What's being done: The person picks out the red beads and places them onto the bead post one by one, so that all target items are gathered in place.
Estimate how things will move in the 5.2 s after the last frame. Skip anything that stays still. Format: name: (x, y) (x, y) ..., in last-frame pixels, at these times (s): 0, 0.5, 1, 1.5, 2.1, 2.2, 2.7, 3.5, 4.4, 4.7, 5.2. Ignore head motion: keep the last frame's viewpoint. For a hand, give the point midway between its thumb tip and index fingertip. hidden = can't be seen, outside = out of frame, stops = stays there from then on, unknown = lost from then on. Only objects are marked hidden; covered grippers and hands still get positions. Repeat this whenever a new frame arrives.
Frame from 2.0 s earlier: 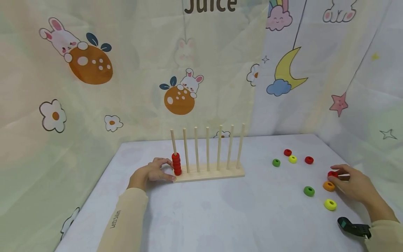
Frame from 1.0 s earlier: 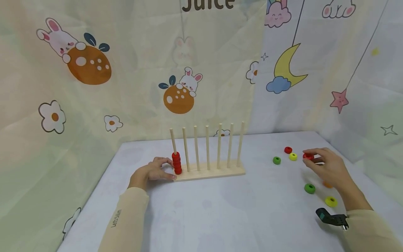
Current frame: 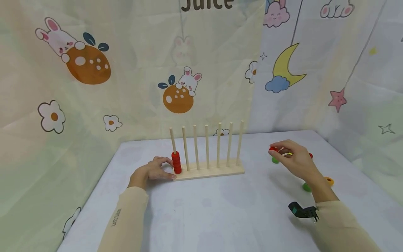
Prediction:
red bead: (273, 149) (261, 145) (249, 145) (235, 144) (221, 144) (218, 144) (207, 144) (189, 142) (173, 129) (173, 128) (174, 150)
right hand: (273, 151) (261, 147) (248, 147) (234, 147) (220, 146) (218, 147) (207, 147) (188, 145) (172, 131) stops

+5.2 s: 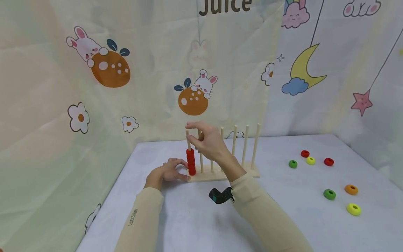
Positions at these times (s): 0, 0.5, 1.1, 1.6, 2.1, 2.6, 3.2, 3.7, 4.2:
right hand: (187, 133) (198, 141) (217, 150) (230, 152) (247, 153) (265, 153) (282, 157) (297, 156) (312, 153)

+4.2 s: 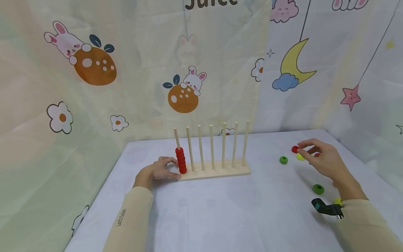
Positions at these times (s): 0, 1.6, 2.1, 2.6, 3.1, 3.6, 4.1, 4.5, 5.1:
red bead: (317, 155) (317, 155) (316, 159) (315, 163) (307, 159) (290, 161) (275, 164) (261, 164) (244, 163)
right hand: (301, 149) (315, 161) unknown

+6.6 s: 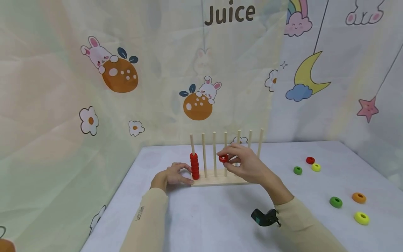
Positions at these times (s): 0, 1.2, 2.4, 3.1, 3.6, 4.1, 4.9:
red bead: (224, 158) (197, 134) (193, 151) stops
right hand: (222, 162) (197, 137) (191, 139) (204, 149) (217, 157) (236, 157) (263, 152)

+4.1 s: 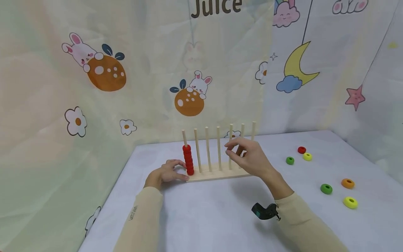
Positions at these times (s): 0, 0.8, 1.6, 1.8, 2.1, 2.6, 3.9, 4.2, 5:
red bead: (302, 150) (302, 150) (302, 150) (302, 150) (302, 150) (302, 150) (302, 150) (294, 152) (292, 146)
right hand: (228, 152) (255, 145) (271, 144) (273, 145) (277, 145) (283, 145) (298, 152) (300, 153) (295, 147)

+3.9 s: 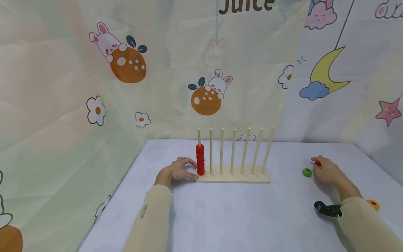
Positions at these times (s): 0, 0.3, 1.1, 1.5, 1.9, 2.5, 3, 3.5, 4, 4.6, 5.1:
red bead: (318, 163) (318, 164) (316, 157) (312, 157) (307, 157) (296, 158) (298, 162) (279, 165) (265, 162) (250, 157) (235, 153)
right hand: (318, 163) (320, 165) (316, 158) (314, 154) (302, 158) (293, 161) (291, 162) (273, 166) (261, 163) (247, 157) (234, 153)

